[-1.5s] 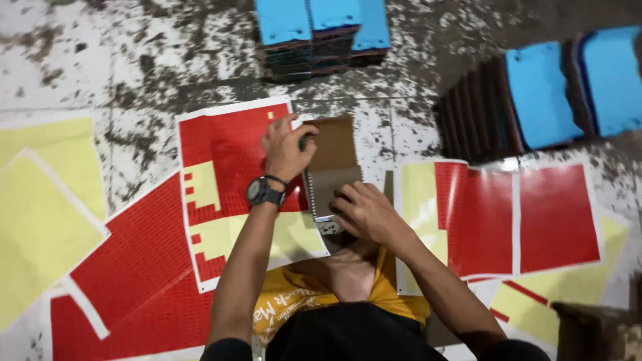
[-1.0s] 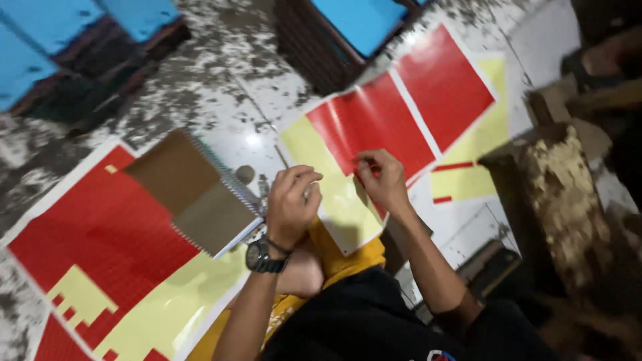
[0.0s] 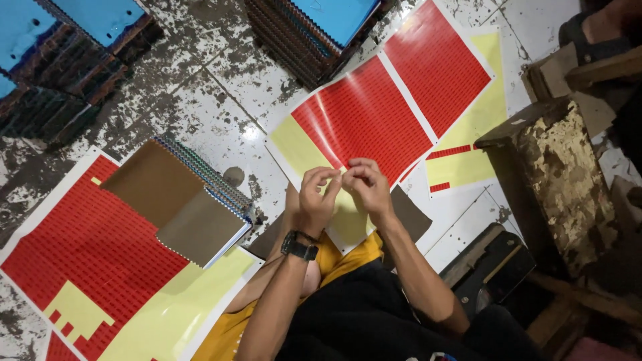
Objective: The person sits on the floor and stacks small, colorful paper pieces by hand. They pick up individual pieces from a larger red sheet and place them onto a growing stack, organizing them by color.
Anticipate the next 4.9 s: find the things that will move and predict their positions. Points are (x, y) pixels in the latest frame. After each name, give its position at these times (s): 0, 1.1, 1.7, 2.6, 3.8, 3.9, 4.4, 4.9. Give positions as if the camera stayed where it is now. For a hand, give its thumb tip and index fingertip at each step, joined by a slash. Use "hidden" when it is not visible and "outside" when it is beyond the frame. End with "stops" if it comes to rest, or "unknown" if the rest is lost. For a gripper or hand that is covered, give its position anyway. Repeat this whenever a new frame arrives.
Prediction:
small red sticker: (340, 173) (321, 169) (314, 150) (301, 142) (295, 140) (292, 141) (290, 144) (287, 146)
left hand: (340, 178)/(339, 171) (325, 177)/(303, 156) (331, 175)/(305, 149) (329, 172)/(297, 143) (325, 166)/(303, 145) (322, 166)/(302, 146) (302, 157)/(290, 145) (287, 161)/(280, 147)
right hand: (344, 179)/(346, 177) (332, 167)/(342, 160) (340, 185)/(338, 170) (341, 186)/(333, 171) (331, 165)/(339, 152) (329, 162)/(338, 150) (325, 168)/(333, 163) (329, 155)/(340, 146)

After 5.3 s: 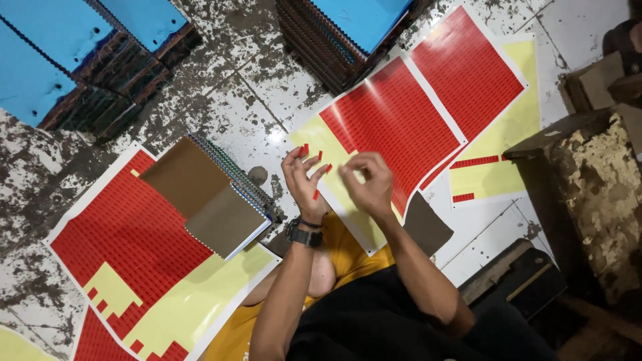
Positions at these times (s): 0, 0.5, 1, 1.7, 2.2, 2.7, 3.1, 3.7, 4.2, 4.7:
fabric swatch book: (207, 197) (207, 197) (207, 197) (207, 197) (207, 197) (207, 197) (216, 195) (220, 193) (209, 198) (219, 194)
small red sticker: (306, 150) (307, 149) (304, 151) (213, 187) (168, 216) (155, 175) (155, 175) (156, 172) hidden hidden
left hand: (297, 160)/(298, 148) (294, 161)/(298, 150) (290, 161)/(294, 150) (182, 195)/(213, 181) (136, 225)/(169, 209) (155, 210)/(147, 193) (154, 209)/(154, 189) (158, 199)/(157, 184) (152, 206)/(126, 176) (152, 206)/(123, 176)
right hand: (342, 169)/(347, 167) (349, 152)/(359, 144) (335, 174)/(342, 168) (234, 176)/(230, 168) (181, 213)/(177, 211) (165, 174)/(165, 174) (167, 173)/(168, 172) (174, 163)/(165, 156) (168, 191)/(160, 184) (166, 176)/(169, 176)

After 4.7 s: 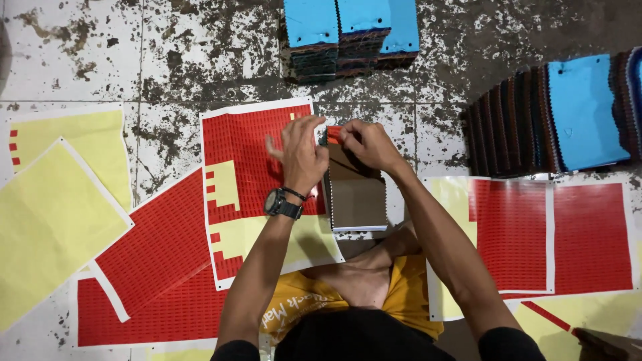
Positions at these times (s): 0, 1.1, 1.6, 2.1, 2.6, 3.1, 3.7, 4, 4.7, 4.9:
left hand: (317, 150)/(323, 117) (307, 149)/(312, 112) (314, 149)/(325, 122) (318, 144)/(330, 139) (321, 140)/(331, 136) (309, 138)/(312, 117) (316, 142)/(325, 122) (306, 141)/(320, 129) (318, 141)/(329, 140) (308, 143)/(321, 130)
right hand: (340, 137)/(339, 139) (340, 158)/(340, 145) (342, 137)/(340, 137) (341, 143)/(340, 139) (343, 135)/(346, 132) (344, 160)/(348, 148) (339, 152)/(336, 149) (341, 138)/(339, 140) (350, 137)/(347, 120) (347, 134)/(352, 136)

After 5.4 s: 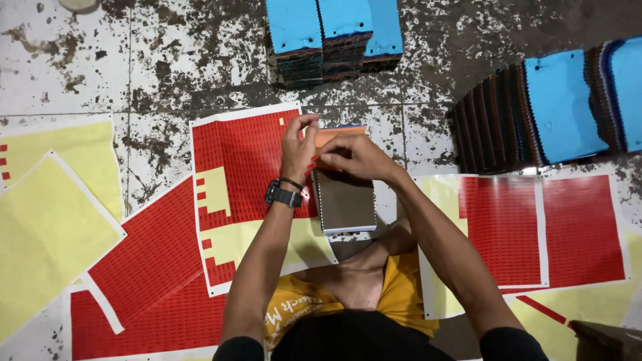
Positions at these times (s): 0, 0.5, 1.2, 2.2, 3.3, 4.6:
left hand: (316, 125)/(318, 117) (297, 138)/(303, 132) (309, 150)/(322, 141) (301, 115)/(305, 109) (302, 148)/(312, 134) (294, 114)/(298, 103)
right hand: (322, 158)/(318, 155) (331, 141)/(328, 142) (336, 139)/(334, 125) (332, 158)/(328, 155) (338, 136)/(341, 136) (330, 161)/(328, 160)

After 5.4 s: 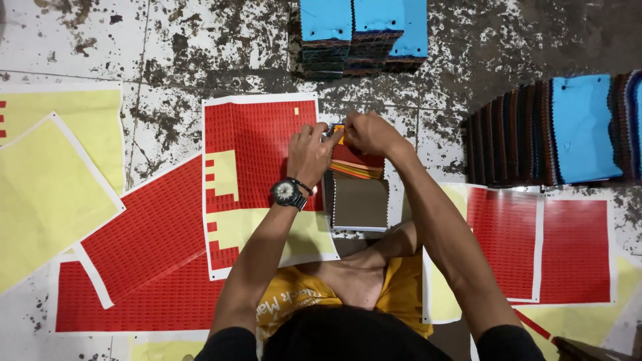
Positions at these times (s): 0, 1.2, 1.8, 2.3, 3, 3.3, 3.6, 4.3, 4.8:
left hand: (324, 139)/(339, 133) (337, 140)/(342, 135) (329, 128)/(337, 132) (337, 148)/(343, 138) (337, 150)/(343, 138) (334, 146)/(342, 135) (431, 205)/(445, 201) (457, 240)/(461, 221) (468, 233)/(466, 227)
right hand: (350, 135)/(349, 134) (359, 174)/(349, 143) (354, 150)/(354, 135) (372, 205)/(363, 205) (359, 224)/(355, 216) (351, 240)/(354, 215) (474, 229)/(484, 219) (466, 228)/(474, 230) (479, 235)/(470, 230)

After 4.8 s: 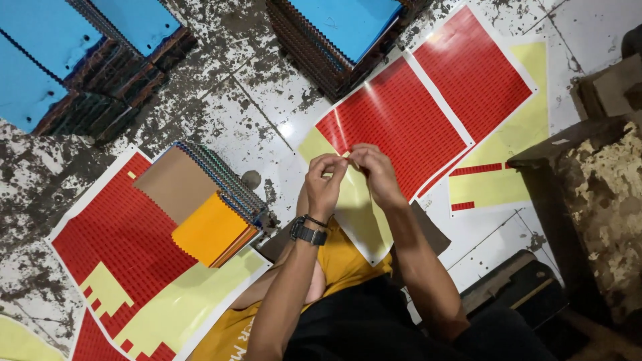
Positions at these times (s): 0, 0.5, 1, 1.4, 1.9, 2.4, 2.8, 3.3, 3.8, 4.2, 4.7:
small red sticker: (345, 154) (326, 149) (308, 142) (307, 140) (298, 135) (297, 131) (290, 131) (282, 137) stops
left hand: (345, 163)/(342, 157) (333, 168)/(324, 149) (332, 165)/(305, 146) (330, 165)/(304, 142) (326, 158)/(294, 137) (331, 160)/(295, 133) (320, 158)/(287, 134) (292, 148)/(277, 138) (280, 154)/(274, 142) (276, 154)/(272, 143) (269, 155)/(272, 144)
right hand: (354, 157)/(347, 156) (341, 155)/(345, 154) (339, 151)/(349, 144) (338, 154)/(342, 151) (335, 151)/(343, 140) (337, 168)/(334, 151) (330, 151)/(336, 144) (317, 177)/(321, 172) (332, 146)/(334, 141) (322, 156)/(327, 153) (311, 176)/(319, 159)

